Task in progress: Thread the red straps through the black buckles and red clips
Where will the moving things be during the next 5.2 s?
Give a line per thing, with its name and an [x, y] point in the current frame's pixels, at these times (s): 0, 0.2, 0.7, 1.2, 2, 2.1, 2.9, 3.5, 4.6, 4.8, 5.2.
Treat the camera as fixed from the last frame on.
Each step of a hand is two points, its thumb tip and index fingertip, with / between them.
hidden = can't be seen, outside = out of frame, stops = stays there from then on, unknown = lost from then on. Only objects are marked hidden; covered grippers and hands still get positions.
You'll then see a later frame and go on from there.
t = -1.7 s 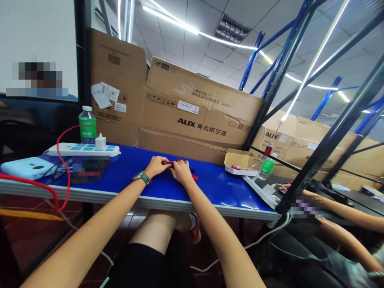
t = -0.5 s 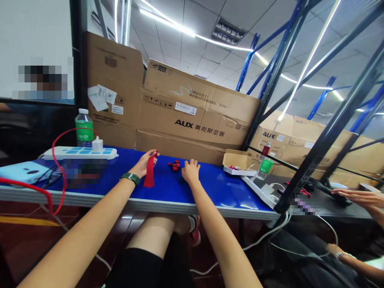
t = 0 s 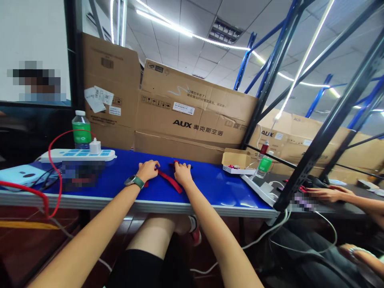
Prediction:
red strap: [170, 180] [168, 181] [170, 161] [169, 168] [172, 167] [170, 166] [169, 165] [158, 153] [161, 179] [158, 179] [157, 183]
black buckle: hidden hidden hidden hidden hidden [171, 166] [170, 164] [190, 160] hidden hidden hidden
left hand: [157, 170]/[159, 168] [160, 168]/[160, 168] [163, 167]/[168, 157] [169, 171]/[173, 166] [168, 168]/[171, 164] [167, 169]/[170, 165] [165, 165]/[165, 166] [144, 151]/[142, 149] [163, 172]/[161, 170] [161, 167]/[163, 167] [170, 171]/[173, 159]
right hand: [177, 171]/[176, 165] [180, 168]/[179, 164] [182, 166]/[178, 162] [174, 167]/[173, 168] [186, 164]/[184, 157] [171, 172]/[169, 163] [168, 168]/[170, 163] [189, 161]/[190, 157] [177, 172]/[180, 168] [181, 170]/[180, 166] [180, 166]/[177, 162]

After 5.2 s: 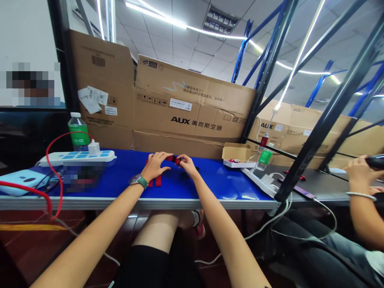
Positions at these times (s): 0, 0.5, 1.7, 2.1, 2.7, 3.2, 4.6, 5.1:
red strap: [173, 159] [168, 164] [172, 167] [174, 166] [176, 159] [169, 164] [164, 156] [166, 167]
black buckle: [178, 159] [173, 163] [169, 168] [170, 168] [180, 159] [166, 163] [181, 160] [191, 163]
left hand: [170, 168]/[172, 156] [169, 168]/[170, 164] [170, 169]/[171, 169] [170, 170]/[173, 168] [171, 166]/[169, 162] [171, 167]/[168, 161] [152, 152]/[151, 154] [158, 150]/[158, 151]
right hand: [179, 163]/[177, 159] [179, 163]/[174, 161] [176, 165]/[175, 165] [175, 165]/[174, 165] [182, 157]/[180, 157] [167, 171]/[167, 160] [178, 162]/[180, 159] [194, 167]/[194, 162]

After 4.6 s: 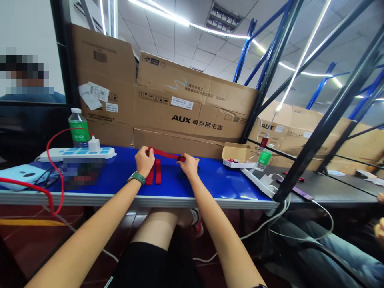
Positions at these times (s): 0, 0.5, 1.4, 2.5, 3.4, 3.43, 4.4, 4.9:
red strap: [165, 154] [166, 165] [166, 171] [154, 162] [162, 159] [163, 159] [177, 166] [179, 166]
black buckle: [182, 158] [192, 162] hidden hidden hidden hidden hidden hidden
left hand: [153, 150]/[152, 152] [159, 148]/[159, 149] [167, 170]/[165, 164] [171, 173]/[174, 172] [167, 166]/[165, 167] [168, 167]/[167, 168] [165, 170]/[174, 169] [169, 170]/[174, 169]
right hand: [178, 161]/[180, 158] [194, 166]/[195, 161] [189, 161]/[191, 159] [171, 168]/[168, 164] [190, 165]/[186, 162] [192, 166]/[188, 163] [189, 165]/[187, 165] [187, 164]/[186, 163]

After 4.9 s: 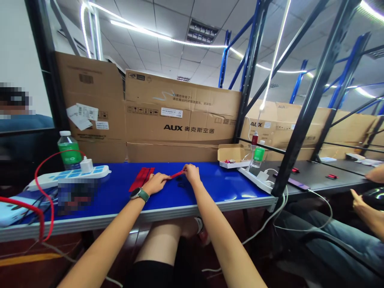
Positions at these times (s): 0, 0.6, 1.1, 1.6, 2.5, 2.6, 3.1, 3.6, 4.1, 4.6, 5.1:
red strap: [176, 174] [173, 175] [174, 174] [172, 175] [176, 173] [176, 173] [172, 176] [167, 179] [160, 179] [163, 171] [163, 171]
black buckle: hidden hidden hidden hidden hidden hidden [186, 174] [164, 170] [153, 170] [160, 171] [162, 170]
left hand: [166, 180]/[171, 179] [166, 180]/[169, 180] [166, 179]/[169, 180] [169, 177]/[169, 177] [175, 184]/[177, 184] [174, 183]/[177, 182] [161, 177]/[162, 178] [166, 173]/[167, 171] [156, 170]/[156, 169] [159, 171]/[160, 170] [162, 171]/[162, 172]
right hand: [183, 172]/[183, 170] [179, 171]/[181, 173] [179, 187]/[178, 182] [173, 172]/[172, 171] [194, 173]/[195, 172] [191, 173]/[193, 173] [187, 182]/[186, 176] [168, 170]/[166, 168] [161, 181]/[161, 182] [164, 172]/[164, 172] [165, 170]/[165, 170]

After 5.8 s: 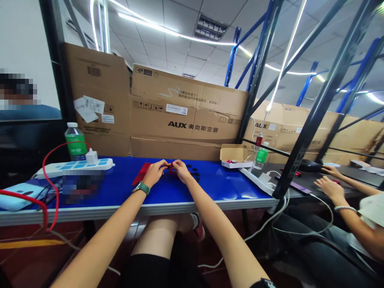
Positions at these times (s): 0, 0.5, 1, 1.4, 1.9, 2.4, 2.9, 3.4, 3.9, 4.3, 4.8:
red strap: [170, 170] [169, 178] [166, 175] [165, 178] [166, 176] [169, 182] [169, 169] [170, 176] [171, 172] stops
black buckle: hidden hidden hidden hidden hidden hidden hidden hidden [183, 170] [178, 165] [174, 165]
left hand: [166, 167]/[168, 168] [167, 169]/[170, 169] [164, 166]/[168, 166] [164, 164]/[166, 164] [165, 166]/[168, 166] [160, 163]/[162, 162] [167, 169]/[169, 166] [163, 169]/[164, 170] [160, 176]/[168, 175] [168, 170]/[169, 169] [170, 170]/[170, 167]
right hand: [172, 161]/[174, 164] [169, 165]/[172, 164] [169, 165]/[169, 165] [168, 167]/[168, 165] [170, 164]/[169, 164] [168, 167]/[169, 164] [168, 169]/[167, 164] [194, 167]/[192, 165] [183, 173]/[182, 171] [178, 161]/[177, 164] [175, 162]/[175, 163]

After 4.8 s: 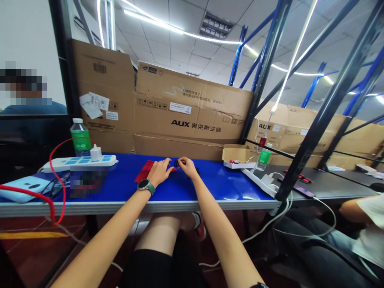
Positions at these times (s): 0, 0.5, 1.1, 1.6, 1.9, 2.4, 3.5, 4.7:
black buckle: [177, 164] [181, 173] [174, 166] [173, 169] [171, 168] hidden hidden hidden
left hand: [173, 169]/[173, 165] [175, 175]/[173, 174] [170, 168]/[172, 168] [171, 170]/[170, 166] [170, 169]/[170, 167] [170, 174]/[171, 172] [167, 162]/[167, 163] [170, 169]/[173, 170]
right hand: [178, 161]/[178, 162] [176, 167]/[179, 168] [175, 165]/[175, 164] [172, 170]/[175, 167] [172, 166]/[173, 167] [178, 169]/[178, 168] [172, 165]/[169, 165] [174, 168]/[173, 170]

